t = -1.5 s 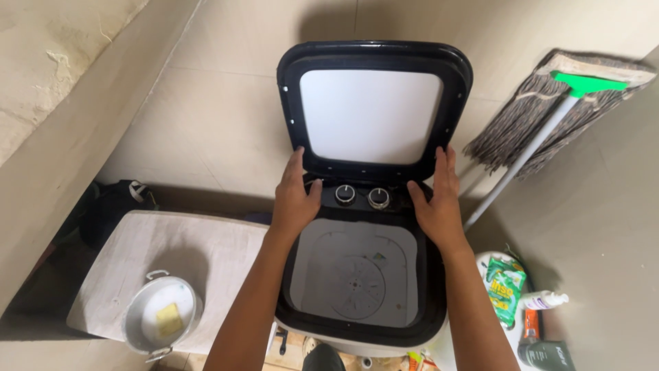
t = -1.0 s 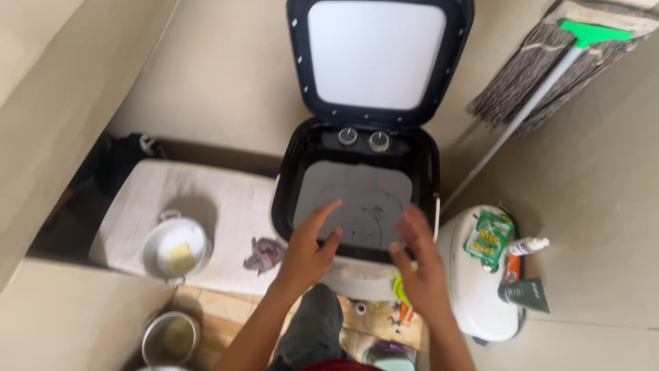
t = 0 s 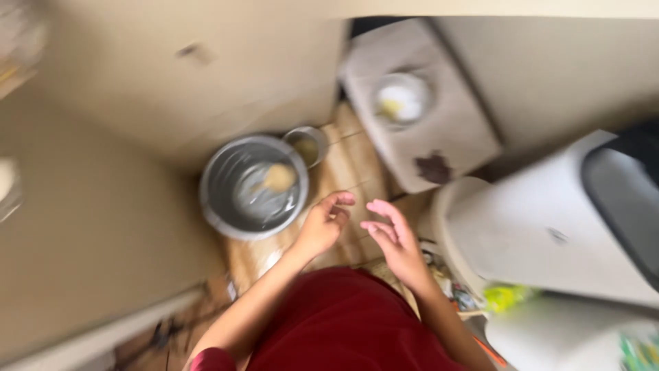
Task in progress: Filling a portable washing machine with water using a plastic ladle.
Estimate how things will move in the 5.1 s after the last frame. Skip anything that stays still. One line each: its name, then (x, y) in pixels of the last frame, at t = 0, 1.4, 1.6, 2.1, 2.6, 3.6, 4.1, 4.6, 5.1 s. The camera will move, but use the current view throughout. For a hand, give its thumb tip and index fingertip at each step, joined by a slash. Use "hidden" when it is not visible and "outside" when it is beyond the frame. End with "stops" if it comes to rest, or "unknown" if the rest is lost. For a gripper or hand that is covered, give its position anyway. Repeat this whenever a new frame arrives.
yellow plastic ladle: (276, 178) (276, 178) (285, 191) (287, 201) (271, 212) (288, 184) (345, 206) (439, 242) (625, 313)
left hand: (344, 215)/(353, 198) (257, 209)/(253, 204) (263, 209)/(260, 205) (266, 211)/(262, 209) (266, 215)/(258, 217) (264, 204)/(261, 202) (291, 162)/(294, 156) (408, 229)/(421, 217) (590, 278)/(614, 261)
right hand: (373, 229)/(375, 204) (257, 195)/(257, 193) (269, 196)/(264, 192) (285, 189)/(288, 185) (280, 204)/(287, 202) (296, 201)/(300, 192) unknown

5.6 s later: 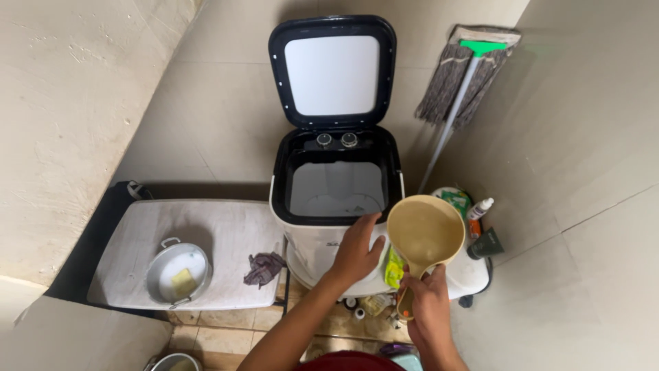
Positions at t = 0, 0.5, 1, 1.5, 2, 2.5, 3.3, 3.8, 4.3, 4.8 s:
yellow plastic ladle: (424, 237) (427, 229) (431, 222) (433, 208) (432, 190) (430, 173) (425, 158) (425, 150) stops
left hand: (382, 239)/(377, 214) (386, 231)/(386, 212) (391, 230)/(390, 208) (395, 224)/(390, 200) (391, 215)/(390, 200) (379, 203)/(385, 199) (392, 193)/(397, 184) (389, 188)/(396, 183) (387, 192)/(392, 184) (387, 193)/(392, 184)
right hand: (406, 278)/(418, 256) (404, 260)/(420, 244) (403, 249)/(434, 233) (403, 238)/(445, 226) (404, 226)/(444, 209) (403, 207)/(440, 188) (395, 191)/(428, 172) (396, 186)/(427, 164) (395, 189)/(425, 161) (397, 196)/(423, 167)

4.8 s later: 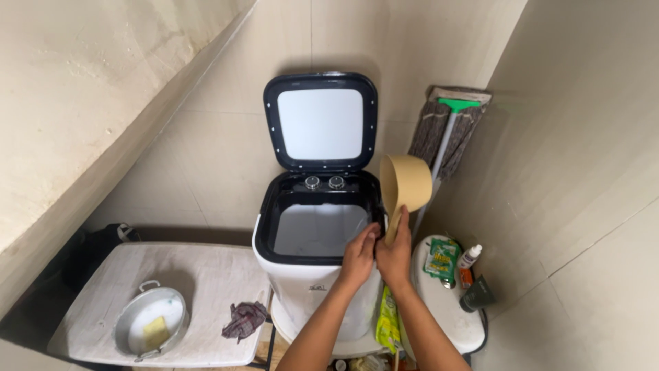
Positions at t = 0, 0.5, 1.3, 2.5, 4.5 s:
yellow plastic ladle: (405, 187) (404, 232) (214, 370) outside outside
left hand: (372, 233)/(377, 225) (375, 250)/(379, 240) outside outside outside
right hand: (381, 236)/(406, 207) (382, 301)/(404, 266) outside outside outside

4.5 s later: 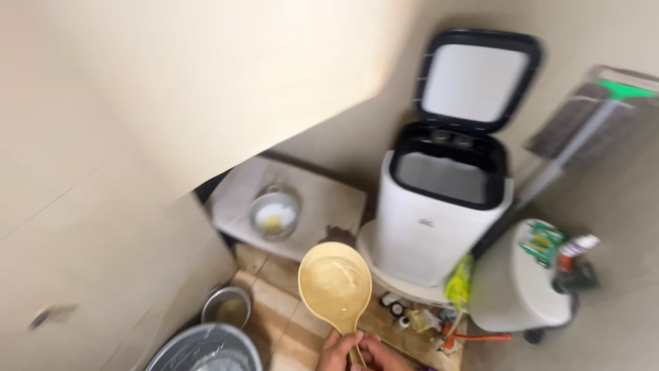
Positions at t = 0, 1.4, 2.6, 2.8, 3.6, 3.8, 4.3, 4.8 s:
yellow plastic ladle: (337, 291) (386, 174) (390, 145) (390, 142) (417, 128) (405, 144) (398, 197) (305, 284)
left hand: (355, 331)/(360, 318) (415, 199)/(411, 196) (420, 168)/(411, 170) (420, 164)/(411, 168) (430, 168)/(413, 159) (426, 177)/(417, 177) (417, 233)/(420, 228) (346, 298)/(344, 287)
right hand: (357, 365)/(348, 337) (422, 197)/(422, 183) (434, 189)/(433, 173) (435, 186)/(431, 173) (427, 199)/(433, 180) (426, 208)/(432, 187) (421, 266)/(423, 240) (353, 295)/(349, 284)

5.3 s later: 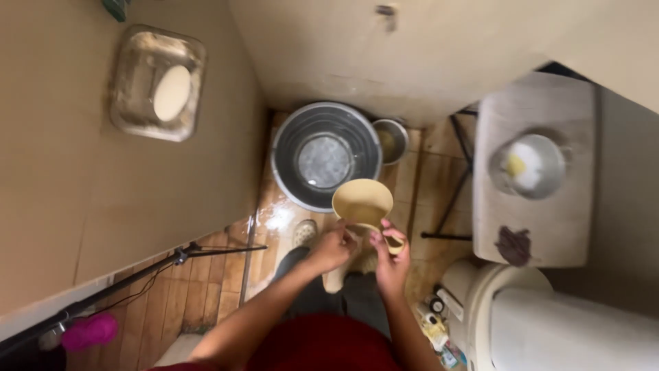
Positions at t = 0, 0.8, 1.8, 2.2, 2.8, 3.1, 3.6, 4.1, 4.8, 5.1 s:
yellow plastic ladle: (364, 206) (330, 178) (307, 177) (337, 180) (450, 245) (557, 344) outside outside outside outside
left hand: (354, 242)/(351, 221) (325, 209)/(324, 204) (306, 212)/(309, 207) (318, 193)/(324, 179) (429, 265)/(439, 265) (535, 358)/(558, 363) outside outside outside outside
right hand: (378, 238)/(384, 233) (343, 197)/(342, 184) (325, 201)/(324, 194) (346, 221)/(344, 213) (407, 299)/(415, 278) (478, 334)/(534, 362) outside outside outside outside

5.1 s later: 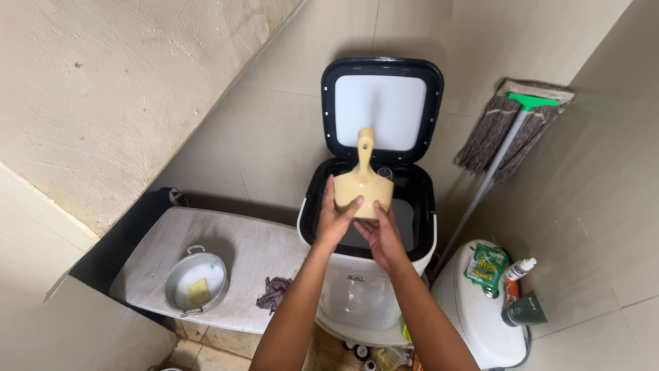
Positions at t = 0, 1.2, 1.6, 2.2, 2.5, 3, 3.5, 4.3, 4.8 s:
yellow plastic ladle: (364, 188) (363, 186) (354, 198) (269, 366) outside outside outside outside outside
left hand: (361, 198)/(332, 176) (353, 180)/(334, 175) (337, 201)/(318, 191) outside outside outside outside outside outside
right hand: (378, 203)/(375, 196) (391, 210)/(388, 199) (385, 229)/(387, 212) (317, 357)/(295, 351) outside outside outside outside outside

